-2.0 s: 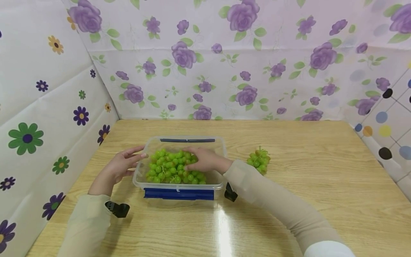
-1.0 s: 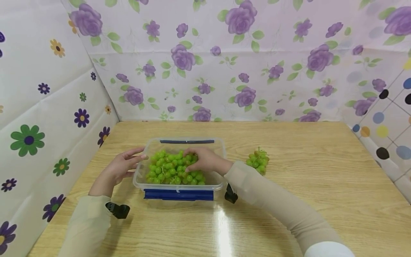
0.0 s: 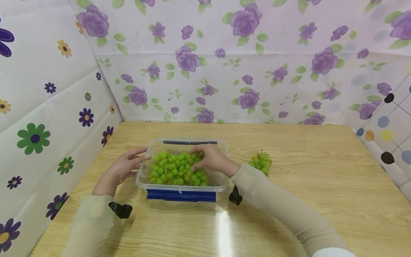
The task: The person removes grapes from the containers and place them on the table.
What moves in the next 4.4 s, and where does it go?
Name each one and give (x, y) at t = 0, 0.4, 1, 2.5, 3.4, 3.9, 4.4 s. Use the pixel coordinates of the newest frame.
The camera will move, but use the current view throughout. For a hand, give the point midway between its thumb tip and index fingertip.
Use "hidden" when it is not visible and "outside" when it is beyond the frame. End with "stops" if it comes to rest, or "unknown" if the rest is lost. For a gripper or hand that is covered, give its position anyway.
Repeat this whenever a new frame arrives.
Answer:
large bunch of green grapes: (196, 170) (196, 169) (197, 168) (201, 166) (206, 162) (210, 158) (215, 156)
right hand: (187, 161) (189, 160) (191, 158) (195, 157) (205, 150) (210, 147) (216, 146)

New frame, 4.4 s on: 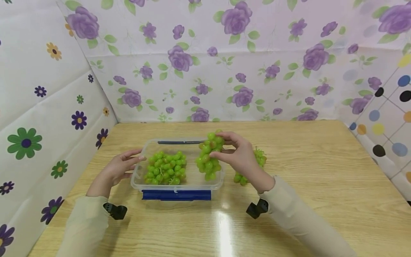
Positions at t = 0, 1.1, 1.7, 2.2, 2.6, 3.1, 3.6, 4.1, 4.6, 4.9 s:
large bunch of green grapes: (210, 155) (226, 156) (235, 155) (244, 155) (252, 156) (260, 155) (268, 157) (278, 159) (287, 161) (292, 165)
right hand: (210, 144) (227, 145) (236, 145) (244, 145) (252, 146) (261, 144) (268, 147) (279, 150) (288, 152) (291, 154)

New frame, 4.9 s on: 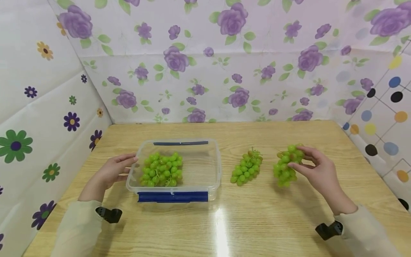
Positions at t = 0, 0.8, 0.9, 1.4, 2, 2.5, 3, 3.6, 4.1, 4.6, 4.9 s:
large bunch of green grapes: (288, 165) (283, 170) (283, 171) (281, 172) (280, 172) (277, 171) (275, 170) stops
right hand: (287, 155) (282, 159) (282, 160) (280, 159) (278, 156) (277, 155) (276, 154) (277, 154) (277, 154) (265, 153) (254, 150)

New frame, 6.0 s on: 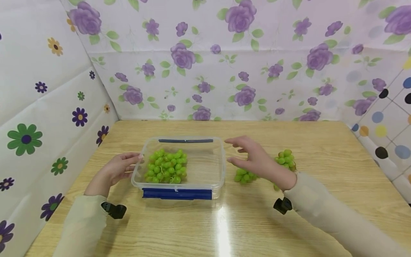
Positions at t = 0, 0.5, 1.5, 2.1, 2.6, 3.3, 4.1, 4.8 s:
right hand: (223, 150) (211, 152) (191, 156) (180, 157) (177, 159) (177, 162) (170, 170) (169, 170)

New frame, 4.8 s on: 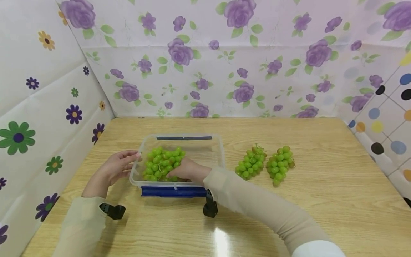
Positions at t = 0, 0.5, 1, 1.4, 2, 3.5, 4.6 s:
right hand: (168, 168) (169, 170) (171, 173) (174, 170) (175, 170) (176, 161) (179, 164)

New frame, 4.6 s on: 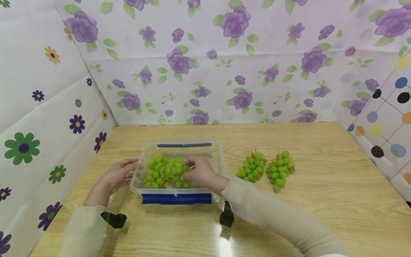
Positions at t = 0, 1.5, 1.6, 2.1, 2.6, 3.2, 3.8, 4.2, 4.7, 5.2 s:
small bunch of green grapes: (179, 171) (186, 171) (188, 170) (195, 165) (204, 155) (214, 145) (221, 134) (225, 132) (228, 132) (232, 133)
right hand: (179, 171) (189, 166) (190, 166) (197, 161) (207, 153) (217, 142) (224, 132) (226, 130) (229, 129) (232, 130)

